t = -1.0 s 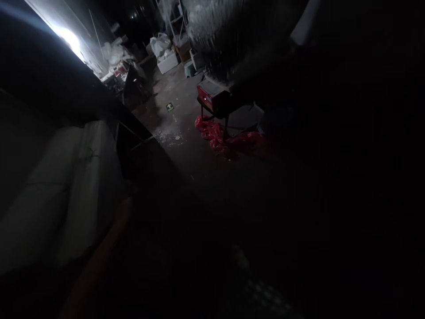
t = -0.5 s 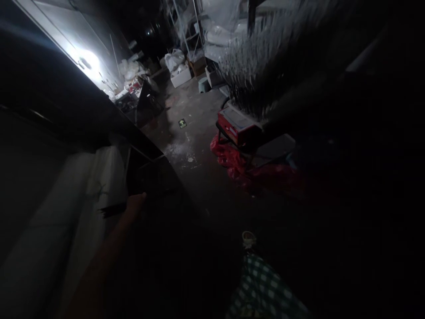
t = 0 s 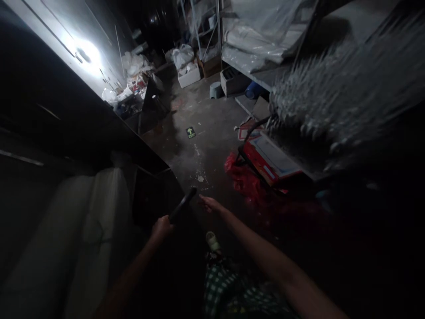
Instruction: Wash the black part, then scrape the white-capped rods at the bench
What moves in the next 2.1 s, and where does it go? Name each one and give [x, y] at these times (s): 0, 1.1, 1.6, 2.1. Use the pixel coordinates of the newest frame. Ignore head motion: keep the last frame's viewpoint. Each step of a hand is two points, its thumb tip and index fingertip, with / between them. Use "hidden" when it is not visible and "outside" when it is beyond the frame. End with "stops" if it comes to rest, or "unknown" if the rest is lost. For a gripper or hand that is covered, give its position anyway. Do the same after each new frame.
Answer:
long black bundle of strips: [171, 219] [182, 110] [188, 82] [195, 63]
left hand: [176, 224]/[172, 225] [182, 108]/[183, 113] [191, 77]/[193, 81] [180, 74]/[185, 71]
right hand: [200, 197]/[198, 199] [188, 101]/[187, 103] unknown

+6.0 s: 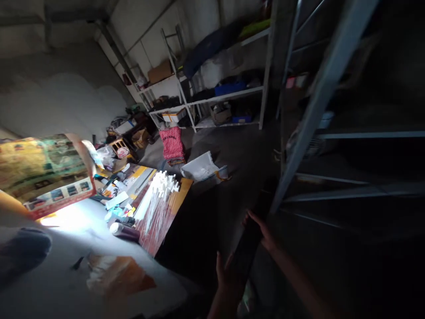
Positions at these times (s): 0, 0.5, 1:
long black bundle of strips: [248, 243] [231, 190] [228, 161]
left hand: [221, 249]/[238, 250] [226, 203]/[228, 206] [229, 170]/[229, 174]
right hand: [246, 212]/[248, 214] [225, 177]/[225, 180] [224, 155]/[224, 156]

